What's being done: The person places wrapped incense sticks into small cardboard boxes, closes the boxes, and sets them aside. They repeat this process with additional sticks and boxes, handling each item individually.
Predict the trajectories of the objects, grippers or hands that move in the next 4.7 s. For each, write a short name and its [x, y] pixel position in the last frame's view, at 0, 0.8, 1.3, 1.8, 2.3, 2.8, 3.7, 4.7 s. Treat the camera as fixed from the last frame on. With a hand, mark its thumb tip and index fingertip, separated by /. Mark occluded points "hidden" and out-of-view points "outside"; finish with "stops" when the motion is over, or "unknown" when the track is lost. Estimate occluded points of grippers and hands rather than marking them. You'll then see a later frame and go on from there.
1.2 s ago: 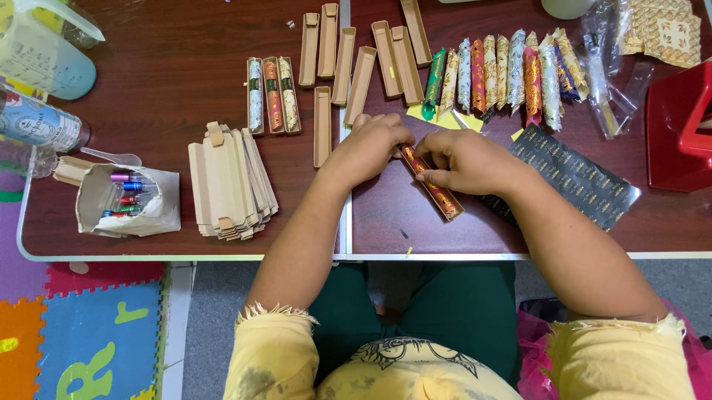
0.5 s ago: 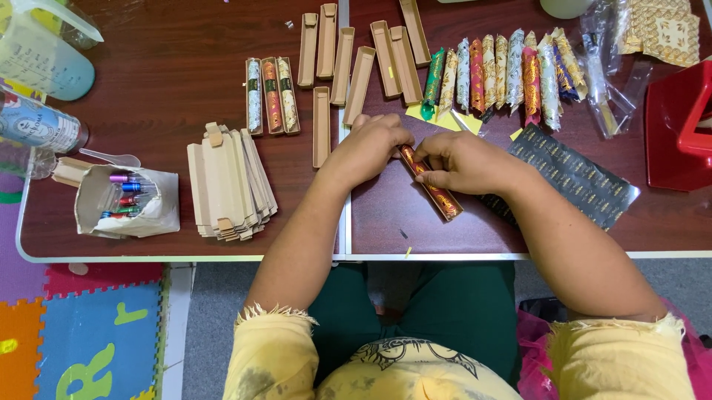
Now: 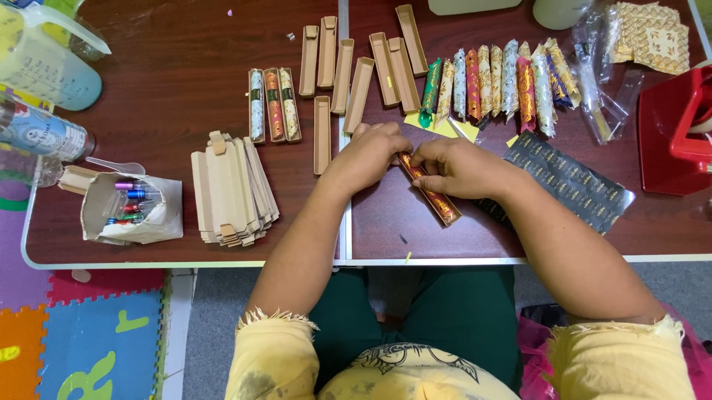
red and gold wrapped incense stick: [427, 187] [425, 185] [424, 182] [419, 177] stops
narrow open cardboard box: [427, 189] [425, 187] [424, 184] [419, 179] stops
left hand: [399, 160]/[407, 159] [397, 156]/[401, 157] [397, 155]/[398, 155] [392, 149]/[397, 150] [391, 150]/[397, 147] [392, 149]/[396, 147] [390, 148]/[397, 146] [387, 152]/[401, 144]
right hand: [416, 181]/[413, 166] [416, 192]/[423, 170] [416, 189]/[421, 168] [418, 195]/[420, 168] [416, 191]/[413, 159] [416, 192]/[416, 161] [412, 184]/[412, 163] [439, 135]/[439, 131]

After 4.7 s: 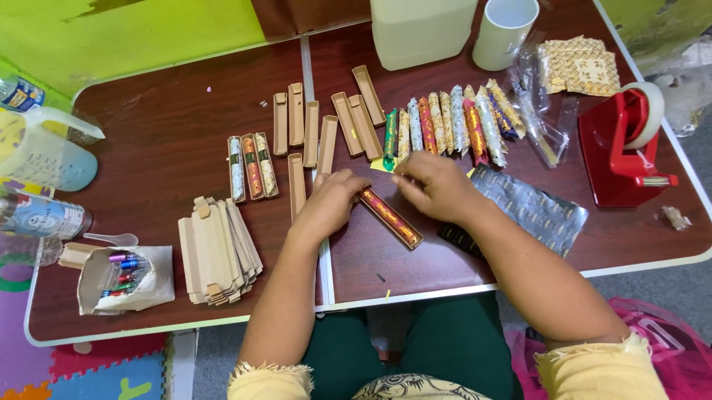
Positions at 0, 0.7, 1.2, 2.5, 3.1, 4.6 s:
pale blue wrapped incense stick: [458, 119] [458, 119] [459, 118] [452, 119] [438, 117] [432, 140]
left hand: [356, 198]/[369, 189] [352, 190]/[364, 178] [360, 185]/[364, 174] [372, 192]/[372, 182] [351, 175]/[357, 168] [334, 165]/[339, 160]
right hand: [396, 179]/[396, 176] [472, 118]/[466, 113] [432, 156]/[439, 138] [456, 137]/[462, 119] [448, 126]/[453, 117] [438, 168]/[440, 164]

